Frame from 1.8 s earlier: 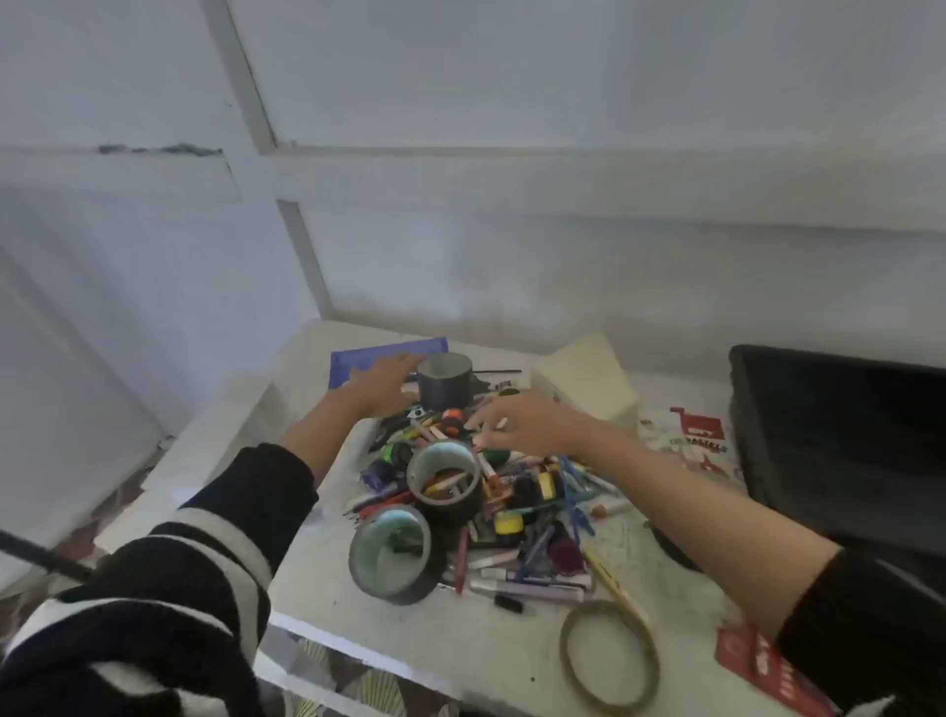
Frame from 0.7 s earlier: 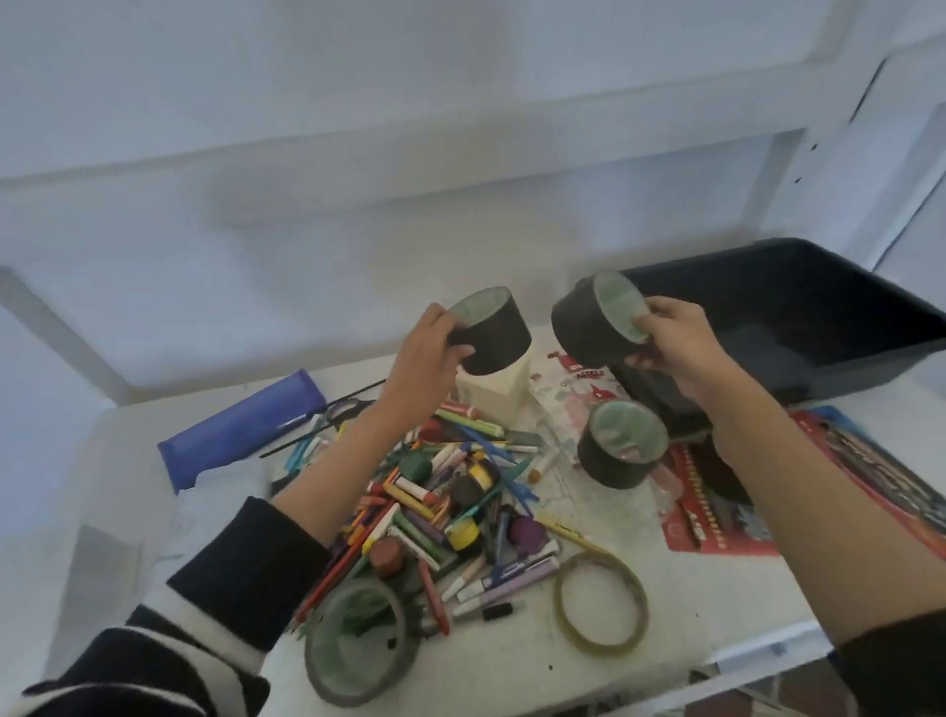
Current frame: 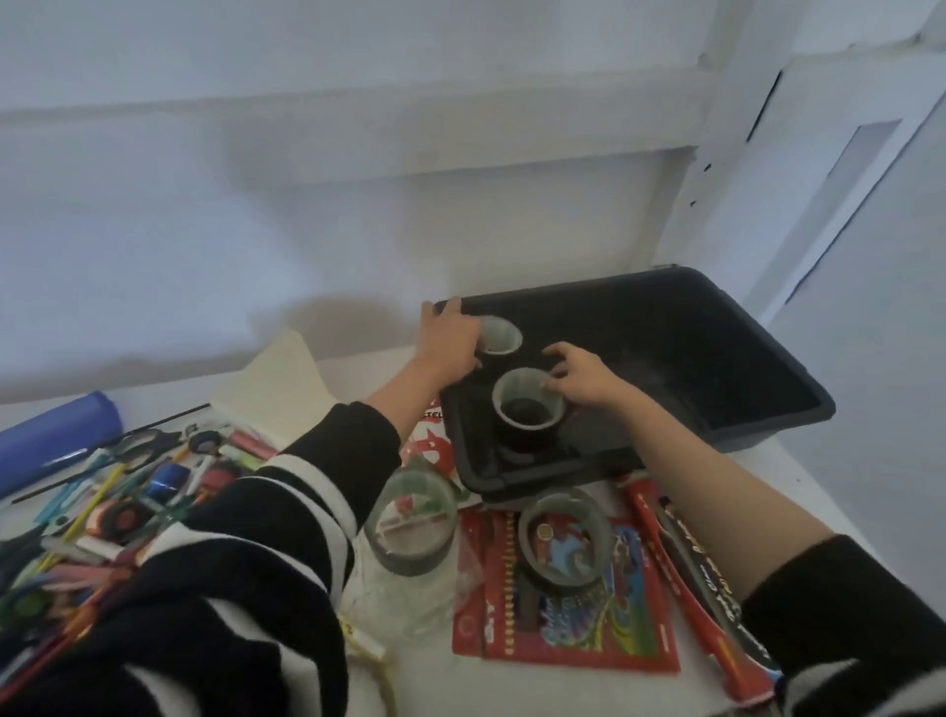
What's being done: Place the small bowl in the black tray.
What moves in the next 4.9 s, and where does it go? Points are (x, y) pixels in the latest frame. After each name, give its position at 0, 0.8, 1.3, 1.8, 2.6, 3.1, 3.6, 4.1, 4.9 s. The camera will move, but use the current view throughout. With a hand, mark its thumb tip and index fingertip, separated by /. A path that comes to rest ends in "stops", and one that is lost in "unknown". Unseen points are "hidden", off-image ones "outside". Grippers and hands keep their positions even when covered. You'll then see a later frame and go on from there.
black tape roll: (528, 408) (499, 409) stops
black tape roll: outside outside outside outside (185, 574) (537, 324) (549, 337) stops
black tape roll: (411, 520) (411, 520) (411, 520) (410, 523) (496, 395) (616, 399) (564, 397) (566, 396) (563, 388)
thin yellowish tape roll: (372, 677) (372, 677) (372, 677) (372, 677) (372, 677) hidden hidden hidden (346, 710)
left hand: (480, 357)/(479, 342) (461, 366)/(484, 350) (337, 473)/(364, 455) outside (208, 605)/(214, 583) (523, 359)/(531, 341) (516, 360)/(533, 353) (488, 361)/(521, 328) outside
right hand: (541, 383)/(544, 351) (514, 372)/(519, 378) (464, 409)/(455, 417) (392, 591)/(391, 536) (499, 449)/(498, 430) (641, 423)/(634, 404) (592, 421)/(589, 411) (580, 402)/(567, 390) (561, 607)/(572, 563)

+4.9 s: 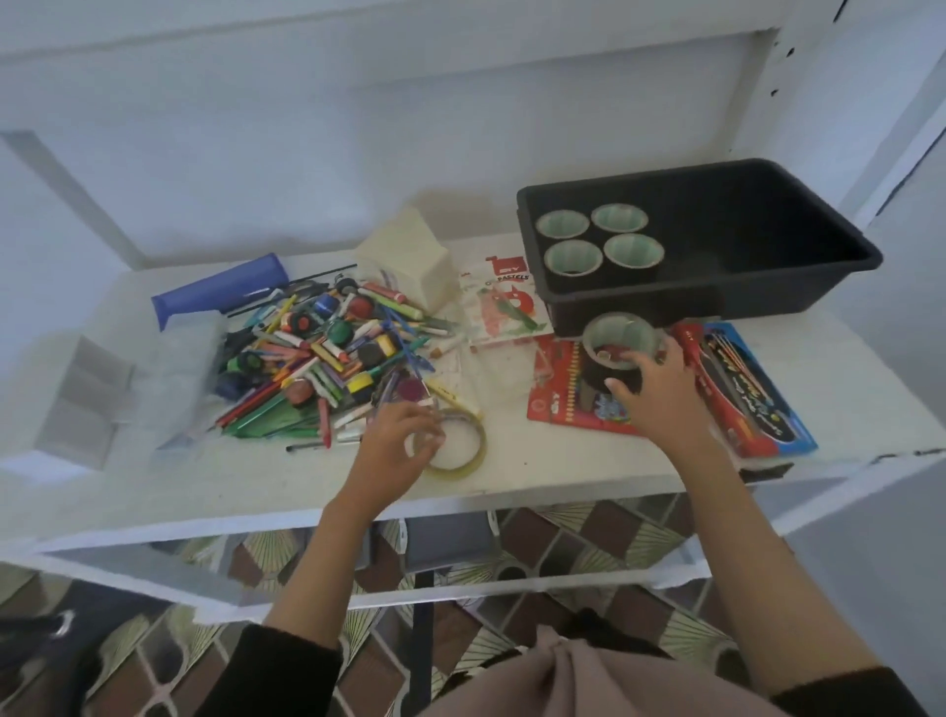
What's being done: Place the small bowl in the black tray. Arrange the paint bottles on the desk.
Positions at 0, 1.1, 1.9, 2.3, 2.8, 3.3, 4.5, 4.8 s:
black tape roll: (618, 352) (722, 215) (689, 210) (686, 207) (672, 214) (672, 214) hidden hidden
thin yellowish tape roll: (451, 444) (607, 247) (680, 269) (681, 270) (682, 273) (685, 270) hidden hidden
left hand: (442, 439)/(441, 437) (587, 259)/(597, 253) (675, 275)/(670, 270) (673, 275)/(673, 273) (663, 273)/(672, 274) (681, 278)/(685, 264) (192, 400)/(150, 378) (200, 416)/(138, 387)
right hand: (611, 381)/(623, 359) (737, 223)/(751, 221) (695, 224)/(703, 213) (692, 223)/(703, 214) (698, 227)/(690, 187) (705, 219)/(697, 188) (373, 343)/(343, 348) (363, 361)/(325, 364)

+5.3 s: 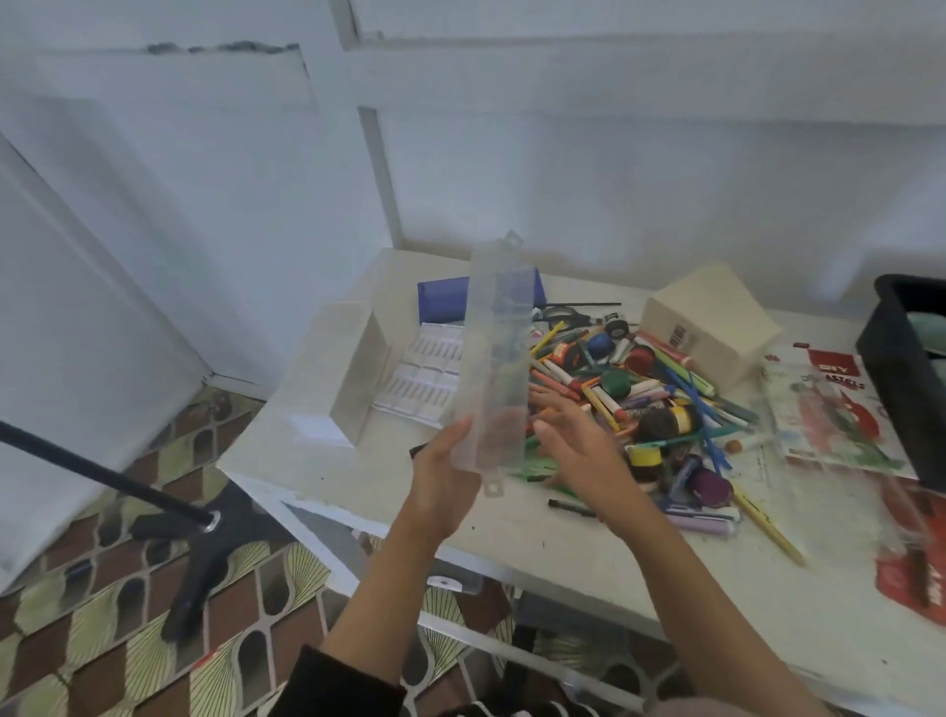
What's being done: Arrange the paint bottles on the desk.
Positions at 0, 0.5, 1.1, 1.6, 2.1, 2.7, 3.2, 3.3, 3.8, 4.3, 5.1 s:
clear plastic tray: (495, 359) (505, 461) (519, 531) (557, 533) (551, 532) (559, 534) (565, 540) (564, 540) (559, 538) (561, 531) (562, 528)
yellow paint bottle: (643, 461) (643, 461) (643, 461) (644, 460) (559, 471) (477, 517) stops
purple paint bottle: (711, 486) (711, 486) (711, 486) (711, 486) (711, 486) (711, 486) (721, 489) (728, 490) (541, 484) (484, 487) (487, 485)
left hand: (494, 419)/(516, 407) (450, 460)/(428, 392) (456, 565)/(455, 471) (496, 545)/(489, 467) (499, 548)/(487, 464) stops
right hand: (534, 422)/(528, 398) (571, 464)/(547, 449) (593, 530)/(587, 525) (645, 481)/(649, 436) (555, 478)/(552, 451) (492, 491)/(492, 492) (700, 500)/(721, 476) (704, 496)/(724, 477) (536, 500)/(534, 461) (508, 493)/(487, 476) (550, 458)/(570, 434)

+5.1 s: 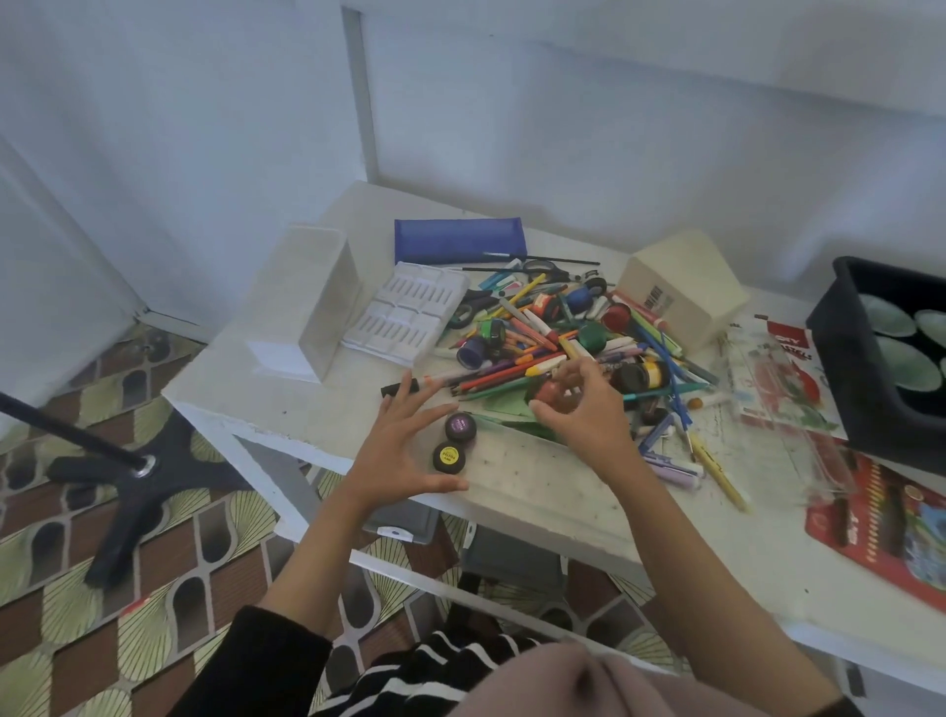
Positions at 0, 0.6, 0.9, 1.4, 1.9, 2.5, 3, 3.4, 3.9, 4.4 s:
brown paint bottle: (554, 395) (481, 459) stops
ochre paint bottle: (649, 375) (649, 375) (649, 375) (650, 373) (656, 344) (494, 436) stops
black paint bottle: (628, 378) (628, 378) (628, 378) (628, 378) (628, 378) (628, 378) (628, 378) (626, 376) (603, 377) (519, 469)
right hand: (528, 401)/(550, 378) (481, 478)/(469, 440) (538, 417)/(528, 402) (662, 383)/(649, 351) (650, 355)/(654, 331) (500, 451)/(474, 425) (500, 454)/(502, 432) (620, 384)/(625, 358) (588, 388)/(603, 353) (519, 485)/(506, 453)

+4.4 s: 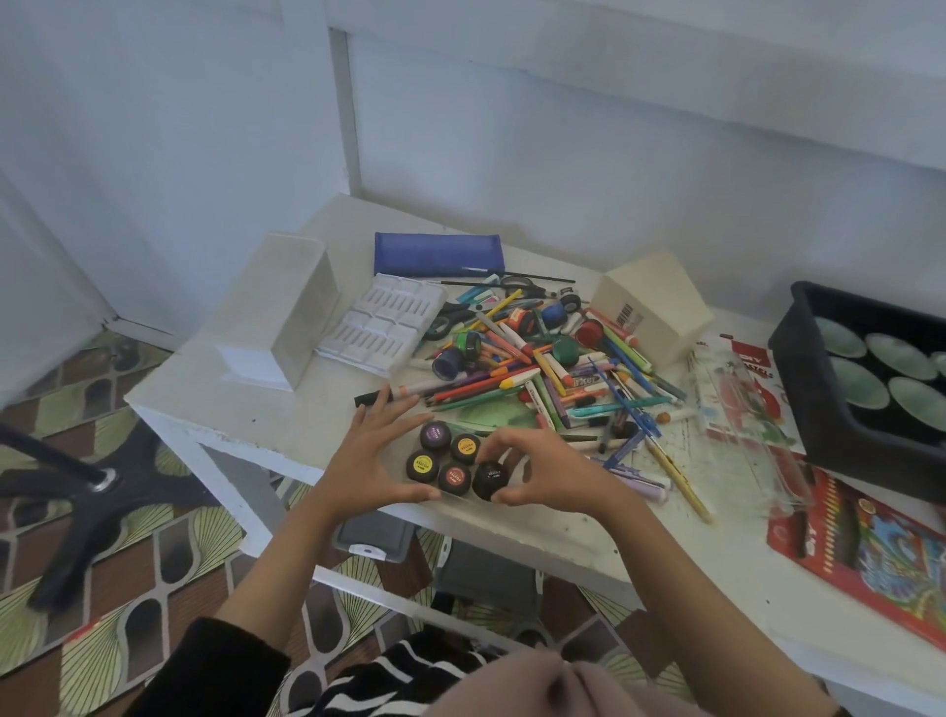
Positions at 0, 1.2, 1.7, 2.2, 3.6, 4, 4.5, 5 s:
dark blue paint bottle: (448, 362) (443, 361) (502, 451) (491, 457) stops
light green paint bottle: (467, 342) (467, 342) (467, 342) (467, 342) (525, 483) (516, 501) stops
left hand: (441, 489)/(433, 408) (438, 485)/(430, 411) (438, 486)/(432, 411) (438, 485)/(430, 410) (439, 486)/(428, 407) (439, 488)/(427, 407) (451, 481)/(436, 406) (462, 479)/(425, 409)
right hand: (490, 495)/(478, 463) (448, 371)/(430, 344) (507, 468)/(485, 442) (498, 473)/(475, 446) (531, 500)/(513, 472) (517, 486)/(510, 467) (572, 373)/(569, 358) (554, 353)/(561, 332)

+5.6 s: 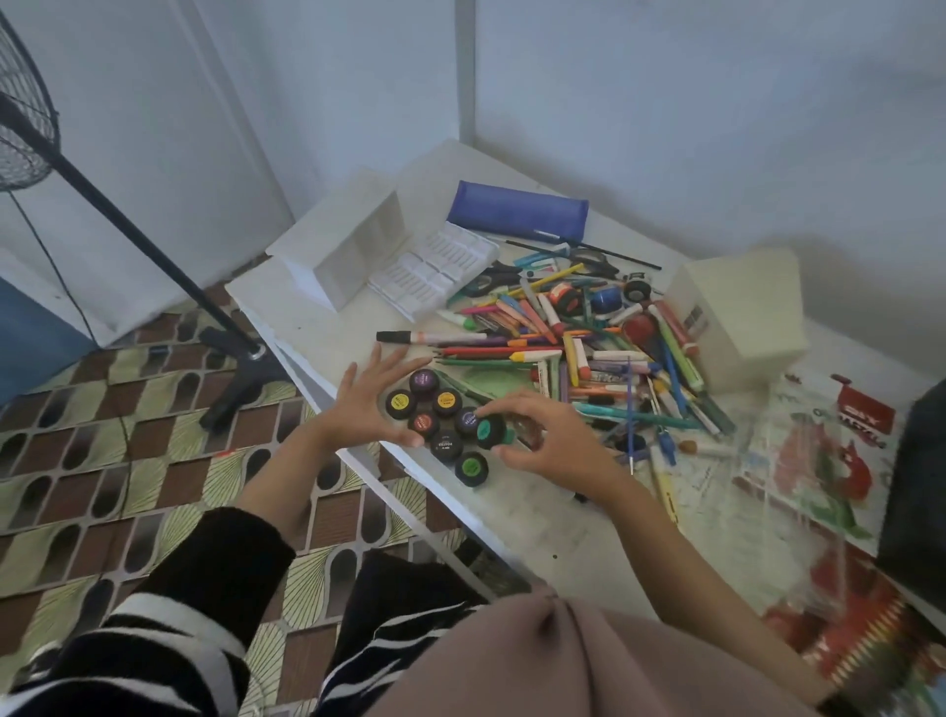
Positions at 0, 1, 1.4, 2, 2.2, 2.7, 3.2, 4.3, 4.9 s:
red paint bottle: (637, 327) (637, 326) (631, 321) (520, 464) (505, 478) (498, 494) stops
white paint bottle: (636, 290) (636, 290) (636, 290) (636, 290) (636, 290) (636, 290) (635, 287) (639, 260) (536, 440)
right hand: (495, 447)/(477, 413) (629, 329)/(627, 308) (630, 324)/(639, 298) (500, 500)/(496, 459) (494, 487)/(487, 463) (515, 452)/(506, 448) (632, 289)/(631, 266) (631, 277)/(630, 258) (539, 461)/(521, 426)

